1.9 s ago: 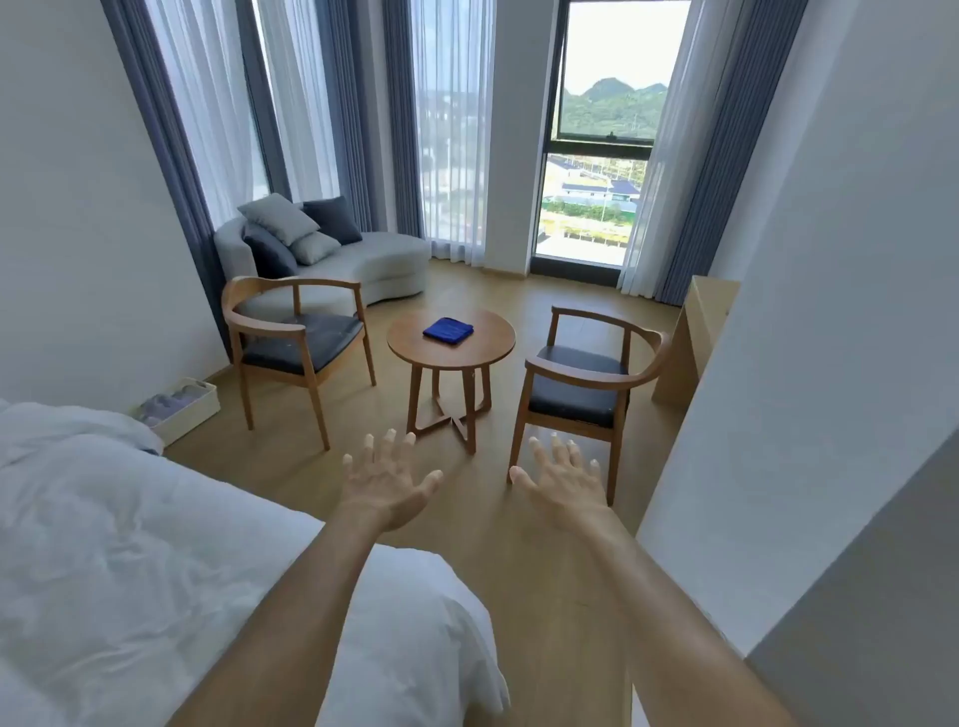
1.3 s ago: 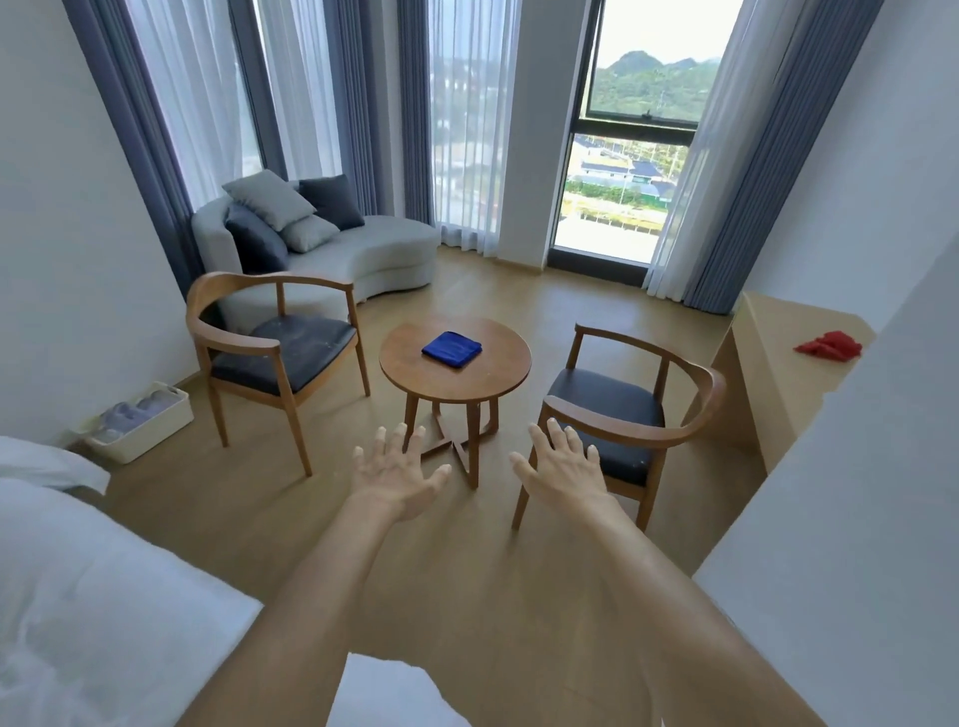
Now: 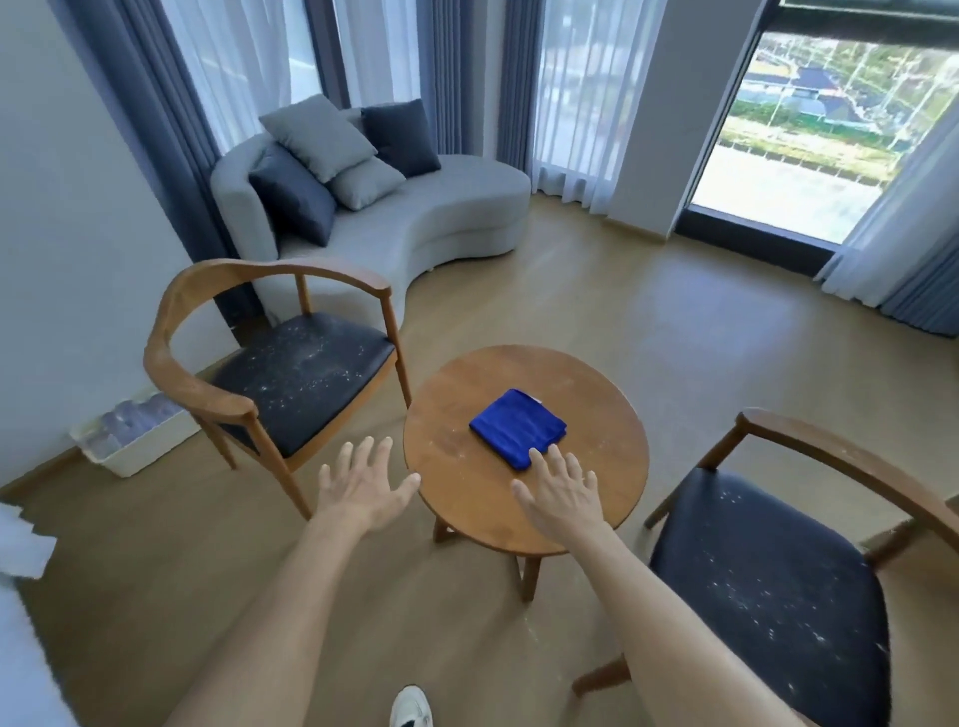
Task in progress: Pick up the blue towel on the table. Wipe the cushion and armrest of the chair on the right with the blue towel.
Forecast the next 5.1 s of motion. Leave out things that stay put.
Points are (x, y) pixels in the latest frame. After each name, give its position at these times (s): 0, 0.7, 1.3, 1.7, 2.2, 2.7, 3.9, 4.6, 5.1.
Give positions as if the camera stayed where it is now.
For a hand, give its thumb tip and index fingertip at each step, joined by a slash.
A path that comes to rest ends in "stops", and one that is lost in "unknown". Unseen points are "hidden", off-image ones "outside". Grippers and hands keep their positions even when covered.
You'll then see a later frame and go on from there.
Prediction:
blue towel: (517, 427) (517, 427) (517, 427) (518, 421) (535, 401) (533, 410) (787, 562) (821, 564) (771, 510)
left hand: (415, 469)/(385, 430) (487, 383)/(474, 366) (485, 416)/(480, 409) (482, 405)/(486, 399) (497, 386)/(515, 382) (491, 404)/(500, 397) (815, 532)/(800, 528) (844, 550)/(823, 537) (719, 503)/(709, 494)
right hand: (515, 475)/(533, 445) (528, 386)/(541, 373) (510, 399)/(497, 385) (524, 389)/(516, 388) (564, 407)/(561, 400) (527, 415)/(525, 397) (804, 542)/(832, 539) (805, 559)/(865, 535) (778, 516)/(792, 490)

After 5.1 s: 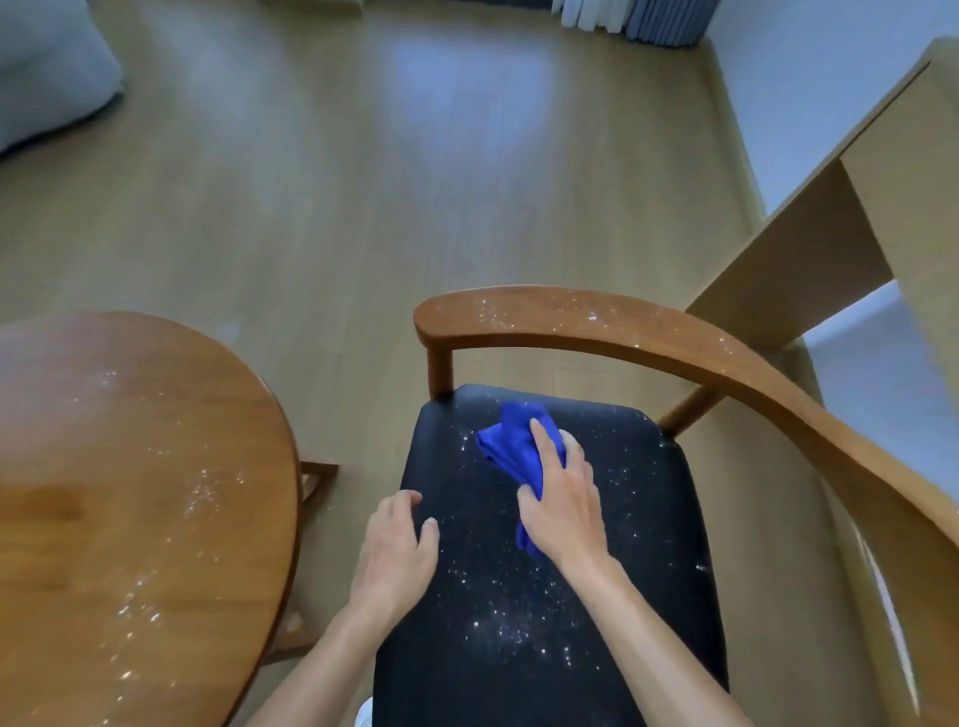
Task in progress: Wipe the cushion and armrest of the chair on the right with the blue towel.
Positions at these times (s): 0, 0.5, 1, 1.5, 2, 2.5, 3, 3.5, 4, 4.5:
blue towel: (520, 462) (475, 437) (656, 467) (508, 450) (472, 492) (472, 483) (573, 605) outside (549, 580) (696, 499)
left hand: (430, 510)/(419, 488) (414, 511)/(406, 487) (451, 481)/(438, 442) (423, 495)/(436, 448) (395, 488)/(398, 445) (406, 480)/(406, 443) (476, 531)/(470, 499) (474, 543)/(477, 500) stops
right hand: (526, 482)/(538, 420) (442, 448)/(458, 403) (645, 481)/(649, 441) (492, 470)/(499, 424) (477, 522)/(459, 470) (479, 485)/(440, 460) (582, 596)/(542, 596) (563, 717)/(528, 717) (563, 603)/(526, 553) (703, 512)/(687, 476)

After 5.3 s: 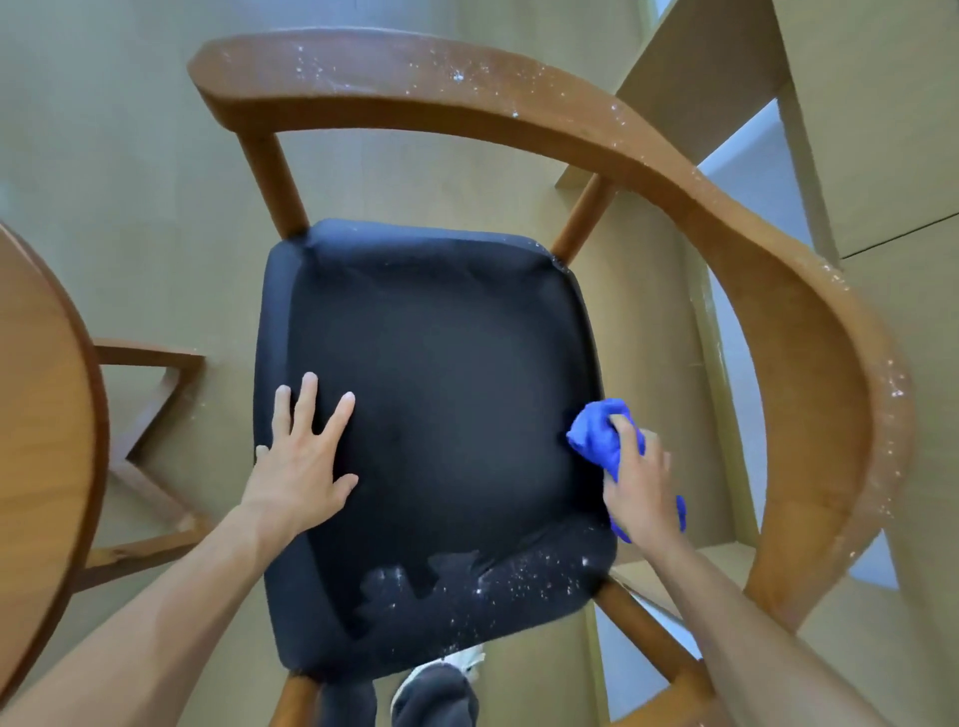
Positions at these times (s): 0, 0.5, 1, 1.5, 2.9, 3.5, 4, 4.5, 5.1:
blue towel: (619, 457) (343, 615) (618, 501) (431, 579) (585, 534) (512, 500) (515, 451) (510, 509) (530, 481)
left hand: (354, 468)/(345, 389) (352, 472)/(344, 390) (351, 470)/(342, 391) (352, 469)/(342, 389) (353, 471)/(343, 391) (525, 457)/(503, 430) (423, 439)/(465, 409) (427, 462)/(450, 458) (513, 482)/(498, 486)
right hand: (618, 473)/(615, 419) (355, 680)/(295, 649) (636, 528)/(601, 545) (449, 580)/(406, 600) (578, 524)/(587, 488) (522, 501)/(532, 454) (591, 436)/(574, 404) (548, 492)/(523, 491) (544, 471)/(510, 366)

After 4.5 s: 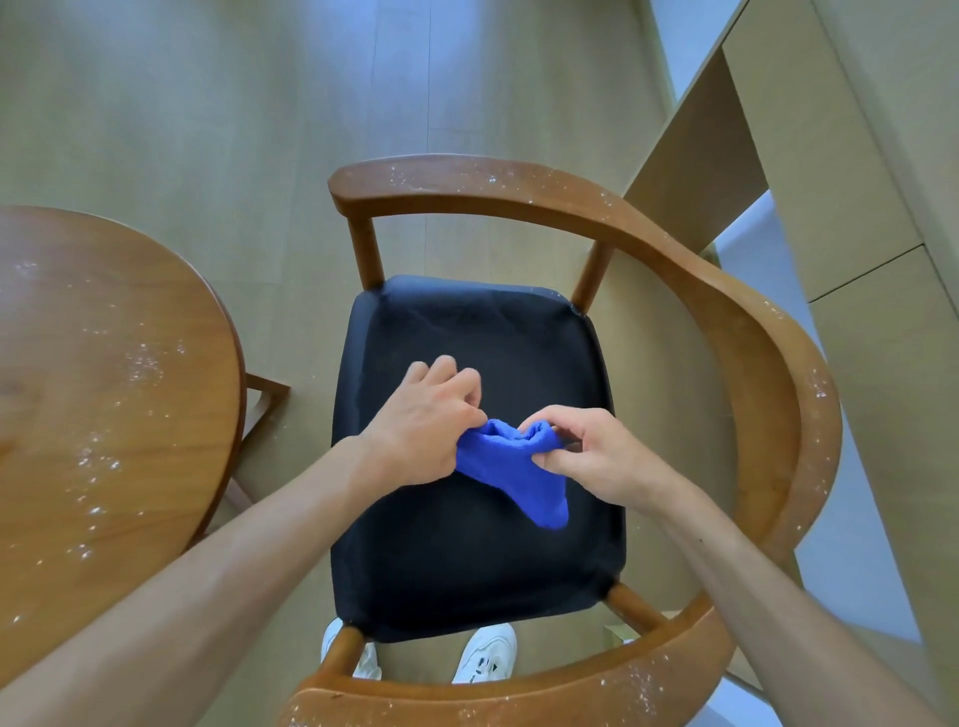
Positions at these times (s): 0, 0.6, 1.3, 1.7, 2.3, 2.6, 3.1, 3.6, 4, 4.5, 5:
blue towel: (512, 465) (525, 440) (490, 434) (477, 433) (385, 382) (432, 325) (387, 393) (382, 425) (386, 430) (557, 358) (569, 356)
left hand: (456, 430)/(473, 431) (512, 438)/(501, 439) (396, 456)/(395, 421) (367, 491)/(367, 458) (342, 487)/(346, 465) (347, 485)/(347, 461) (330, 479)/(340, 461) (301, 450)/(316, 450) (300, 456)/(311, 454) (392, 411)/(383, 380) (408, 412)/(395, 376)
right hand: (539, 453)/(520, 446) (537, 438)/(514, 362) (485, 433)/(498, 388) (453, 450)/(464, 409) (391, 386)/(371, 359) (427, 342)/(414, 303) (362, 409)/(387, 366) (379, 432)/(371, 390) (386, 456)/(391, 415) (548, 338)/(576, 319) (555, 336)/(588, 309)

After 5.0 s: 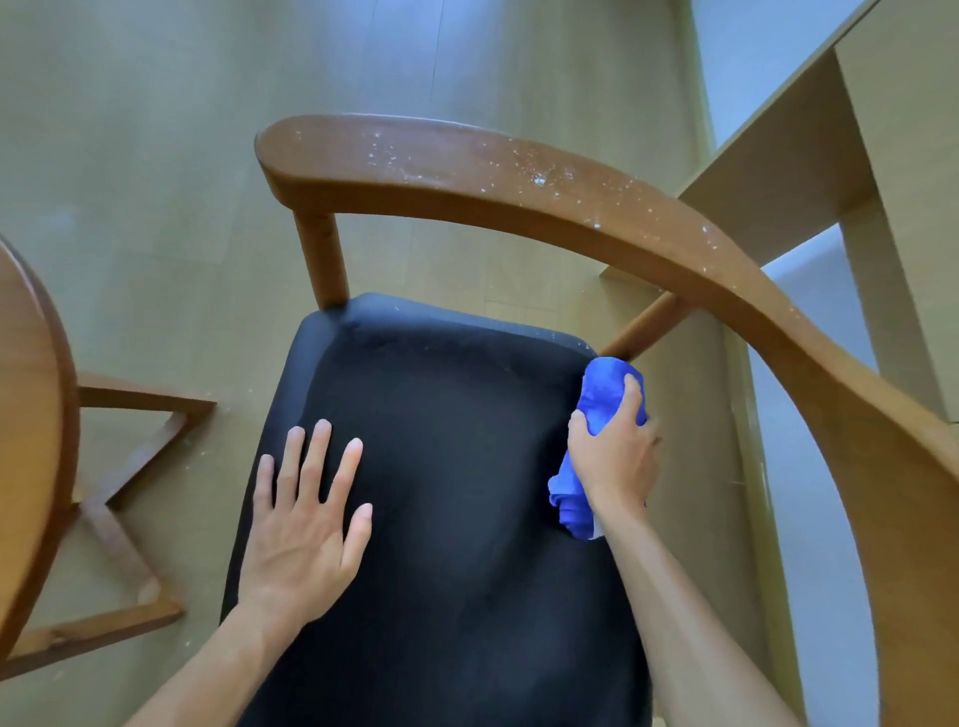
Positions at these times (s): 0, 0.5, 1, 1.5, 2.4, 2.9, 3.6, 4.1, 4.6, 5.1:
blue towel: (599, 442) (592, 422) (556, 376) (408, 340) (577, 414) (611, 452) (612, 474) (431, 524) (546, 405) (415, 516)
right hand: (583, 411)/(632, 379) (590, 381)/(612, 357) (560, 329)/(594, 328) (376, 304)/(396, 277) (577, 353)/(589, 351) (620, 403)/(619, 415) (589, 429)/(650, 416) (393, 537)/(396, 481) (510, 414)/(550, 355) (415, 557)/(404, 489)

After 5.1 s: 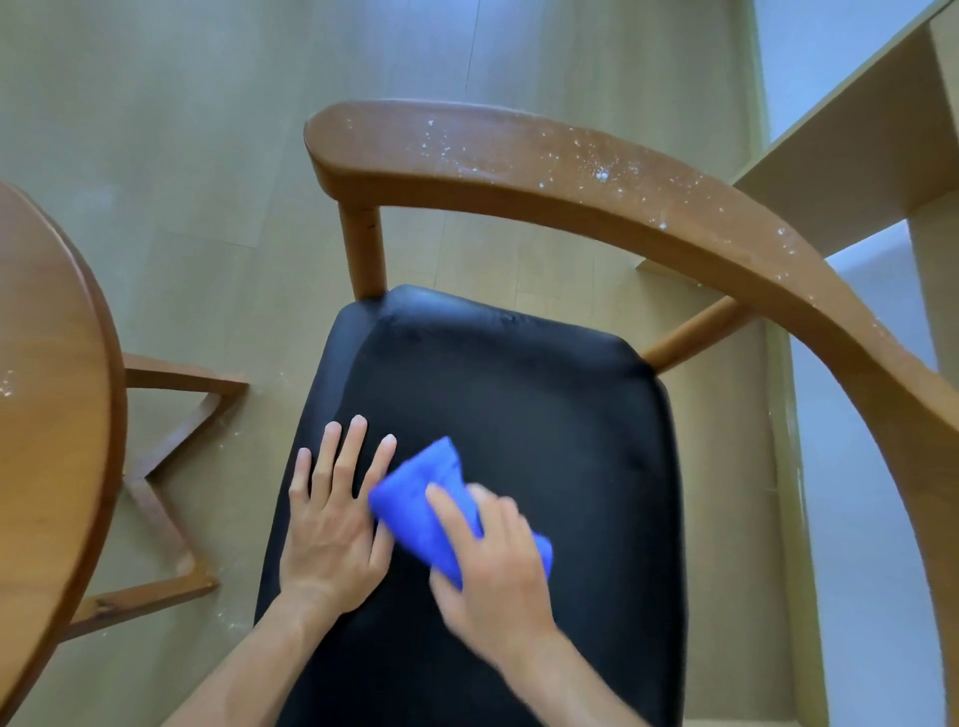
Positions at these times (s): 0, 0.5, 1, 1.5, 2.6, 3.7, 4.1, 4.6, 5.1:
blue towel: (450, 517) (413, 337) (523, 355) (502, 347) (392, 413) (478, 561) (516, 531) (504, 582) (464, 726)
left hand: (384, 504)/(381, 437) (392, 501)/(383, 437) (392, 503)/(384, 438) (396, 504)/(386, 440) (235, 648)/(246, 632) (328, 564)/(323, 515) (349, 555)/(340, 503) (356, 553)/(350, 489) (386, 551)/(388, 475)
right hand: (449, 560)/(439, 489) (397, 329)/(415, 277) (498, 342)/(521, 294) (475, 311)/(501, 275) (383, 407)/(366, 350) (445, 582)/(480, 516) (490, 570)/(513, 478) (478, 610)/(535, 555) (481, 687)/(438, 676)

